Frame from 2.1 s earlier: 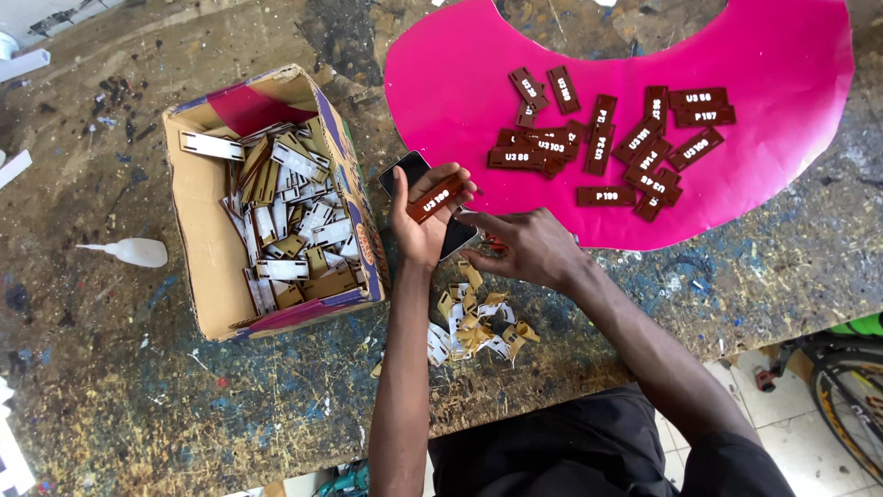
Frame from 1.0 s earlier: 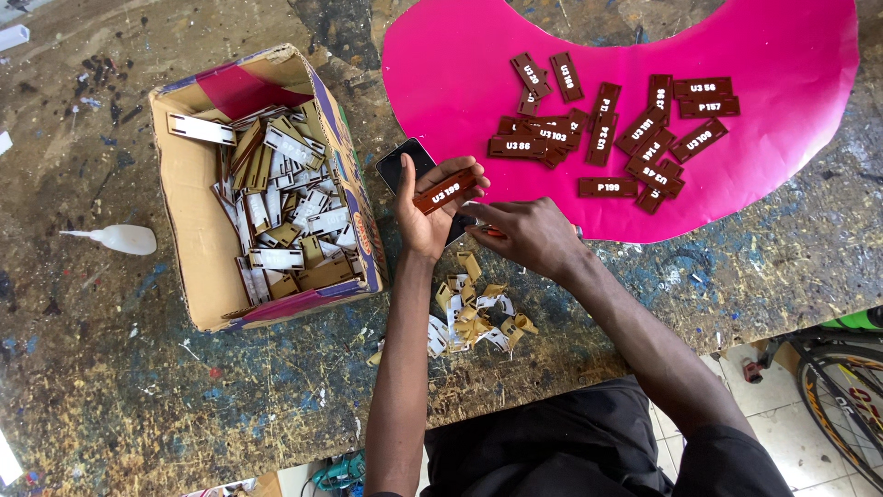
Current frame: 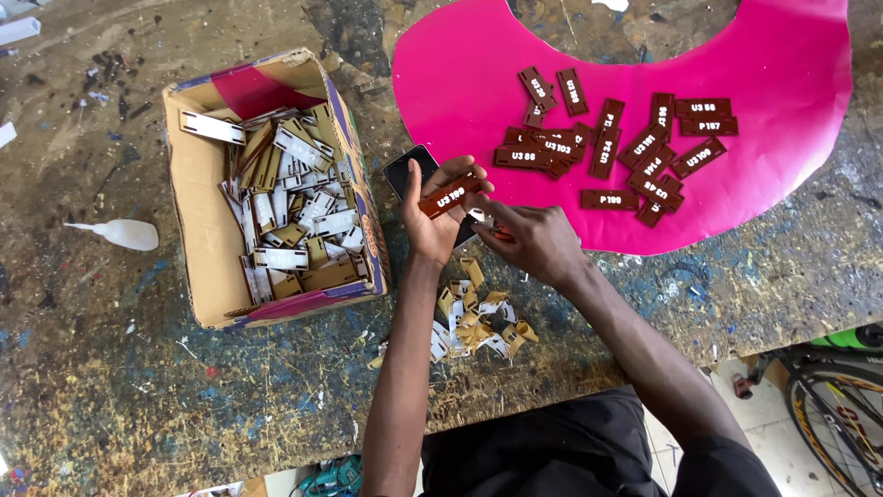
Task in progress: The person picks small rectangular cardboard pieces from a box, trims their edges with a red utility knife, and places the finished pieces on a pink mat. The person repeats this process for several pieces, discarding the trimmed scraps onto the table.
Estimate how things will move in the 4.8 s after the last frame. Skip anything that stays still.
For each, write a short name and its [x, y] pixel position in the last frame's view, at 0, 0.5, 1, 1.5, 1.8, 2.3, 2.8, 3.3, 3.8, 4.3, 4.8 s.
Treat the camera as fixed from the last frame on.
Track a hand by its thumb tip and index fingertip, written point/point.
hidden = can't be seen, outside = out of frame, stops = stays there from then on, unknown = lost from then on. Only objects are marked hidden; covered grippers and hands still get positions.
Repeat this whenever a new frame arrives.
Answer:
left hand: [409, 162]/[473, 158] [416, 162]/[478, 160] [411, 164]/[478, 160] [408, 164]/[475, 158] [398, 164]/[469, 156] [409, 165]/[487, 161] [396, 163]/[487, 162] [390, 162]/[471, 154] [421, 161]/[460, 154] [413, 165]/[463, 150] [424, 174]/[474, 154]
right hand: [478, 232]/[475, 213] [473, 241]/[474, 221] [477, 231]/[465, 212] [477, 231]/[461, 205] [480, 234]/[466, 217] [477, 236]/[466, 193] [479, 238]/[468, 196] [477, 241]/[463, 222] [476, 243]/[458, 214] [480, 237]/[467, 194] [480, 234]/[467, 195]

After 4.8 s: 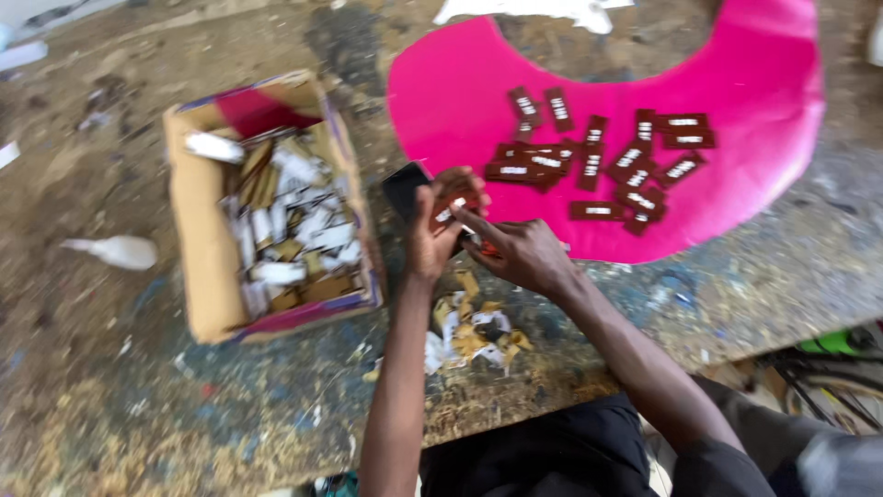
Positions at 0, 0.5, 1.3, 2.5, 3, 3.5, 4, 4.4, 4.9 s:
left hand: [416, 190]/[464, 171] [404, 186]/[454, 174] [380, 198]/[445, 173] [398, 200]/[457, 177] [395, 197]/[455, 174] [391, 201]/[454, 173] stops
right hand: [472, 248]/[458, 210] [463, 254]/[449, 210] [469, 249]/[467, 238] [463, 258]/[463, 244] [465, 263]/[460, 241] [468, 260]/[458, 227] [465, 268]/[457, 256] [466, 276]/[453, 258] [470, 269]/[455, 228]

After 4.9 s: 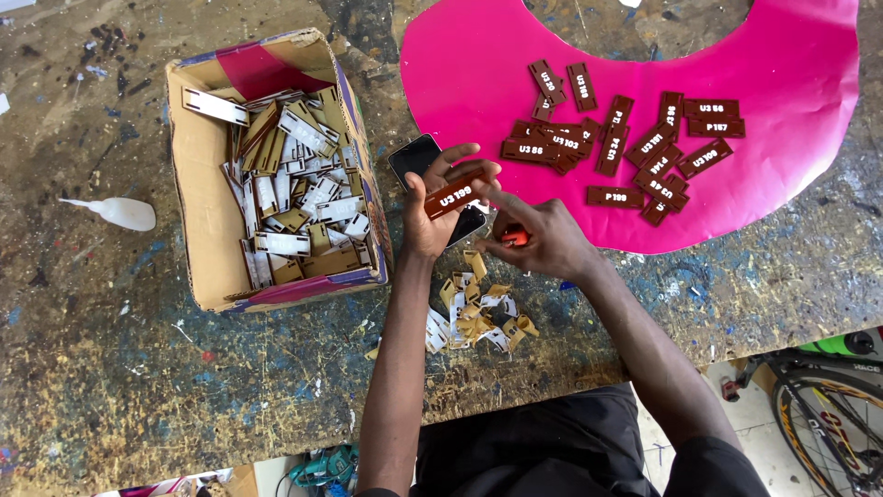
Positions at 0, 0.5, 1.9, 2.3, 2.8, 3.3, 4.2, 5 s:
brown tag marked U3 199: [455, 196] [459, 197] [497, 195] [559, 157] [524, 173] [593, 130] [645, 96] [645, 96]
red utility knife: [515, 236] [517, 235] [548, 198] [580, 202] [568, 214] [590, 206] [549, 224] [549, 228]
left hand: [402, 177]/[478, 145] [408, 177]/[480, 145] [535, 216]/[495, 135] [519, 196]/[526, 167] [501, 180]/[489, 152] [467, 162]/[464, 151] [332, 225]/[332, 226] [282, 172]/[255, 132]
right hand: [485, 250]/[473, 206] [484, 247]/[482, 217] [504, 210]/[506, 196] [562, 160]/[563, 174] [530, 189]/[534, 182] [578, 141]/[602, 127] [527, 171]/[527, 168] [520, 178]/[526, 184]

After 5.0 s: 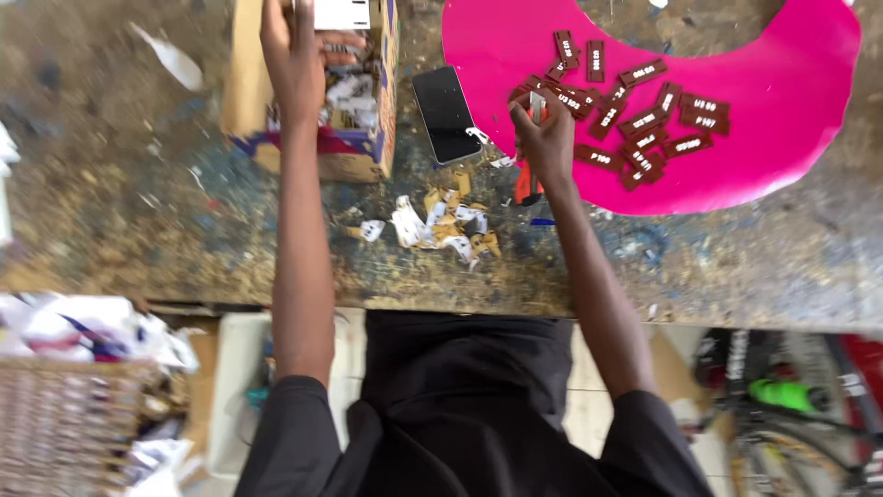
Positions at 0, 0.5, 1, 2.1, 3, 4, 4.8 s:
red utility knife: [530, 159] [535, 154] [533, 157] [528, 169] [526, 178] [527, 162] [519, 173]
brown tag marked U3 68: [341, 12] [341, 22] [341, 31] [345, 24] [457, 94] [501, 110] [490, 111]
right hand: [515, 105]/[518, 112] [523, 93]/[527, 99] [518, 104]/[521, 110] [511, 113]/[516, 125] [496, 143]/[497, 116] [527, 101]/[524, 118] [531, 116]/[511, 115]

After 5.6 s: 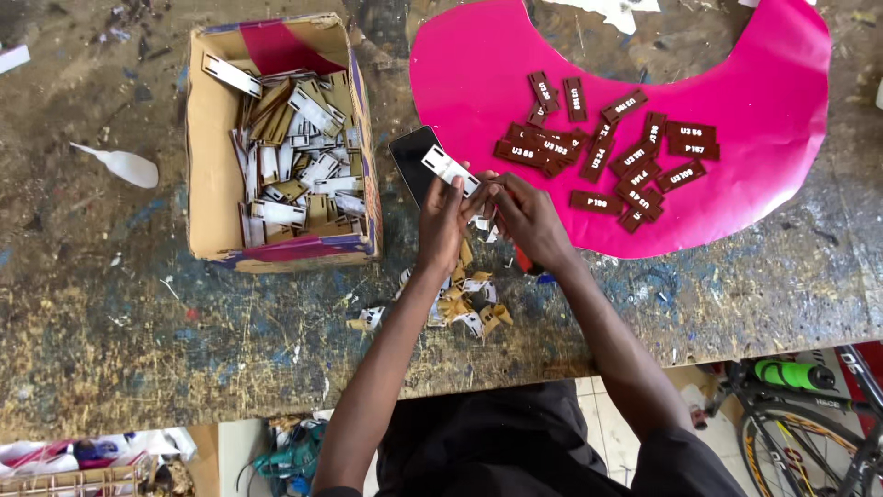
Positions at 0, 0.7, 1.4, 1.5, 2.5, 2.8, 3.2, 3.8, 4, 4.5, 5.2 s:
red utility knife: [517, 244] [513, 240] [513, 238] [513, 238] [516, 242] [515, 241] [512, 242] [513, 240] [514, 242] [522, 230] [516, 201]
left hand: [463, 174]/[461, 154] [469, 180]/[473, 164] [471, 180]/[475, 165] [470, 181]/[474, 165] [475, 186]/[478, 170] [474, 185]/[478, 171] [474, 184]/[477, 170] [474, 184]/[477, 169] [476, 186]/[477, 167] [484, 191]/[480, 166] [457, 178]/[450, 171]

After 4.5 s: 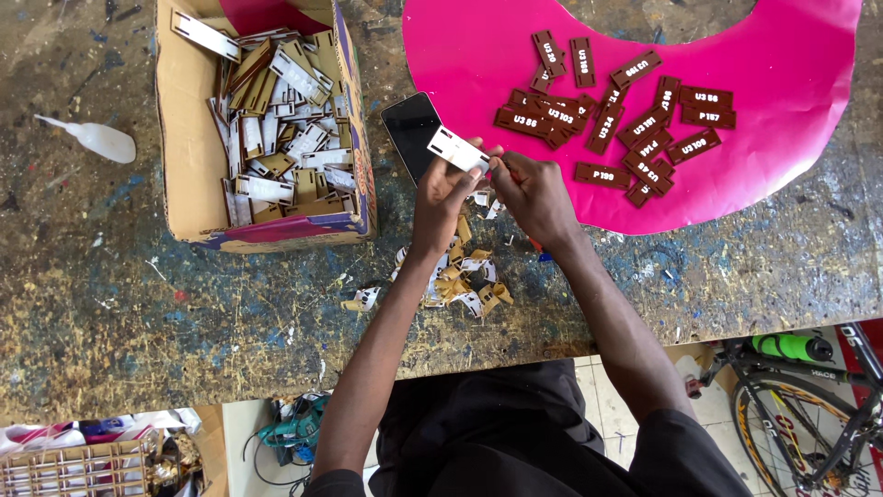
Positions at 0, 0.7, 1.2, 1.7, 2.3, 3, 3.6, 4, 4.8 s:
red utility knife: [524, 210] [518, 179] [510, 191] [519, 224] [521, 232] [545, 230] [527, 244] [525, 241] [511, 224]
brown tag marked U3 68: [459, 152] [453, 153] [464, 158] [471, 160] [475, 166] [448, 157] [429, 146] [446, 145] [469, 153]
white and tan backing paper: hidden hidden hidden hidden hidden [534, 162] [473, 203] [462, 191] [480, 215]
left hand: [484, 168]/[480, 141] [455, 154]/[447, 147] [471, 163]/[466, 140] [457, 158]/[464, 132] [459, 162]/[478, 135] [432, 150]/[444, 123] [416, 150]/[408, 120] [433, 151]/[426, 128] [462, 162]/[449, 151]
right hand: [492, 159]/[495, 190] [486, 169]/[500, 165] [484, 181]/[494, 181] [492, 179]/[493, 186] [491, 186]/[499, 197] [542, 174]/[545, 181] [477, 208]/[489, 212] [475, 196]/[481, 212] [497, 167]/[490, 172]

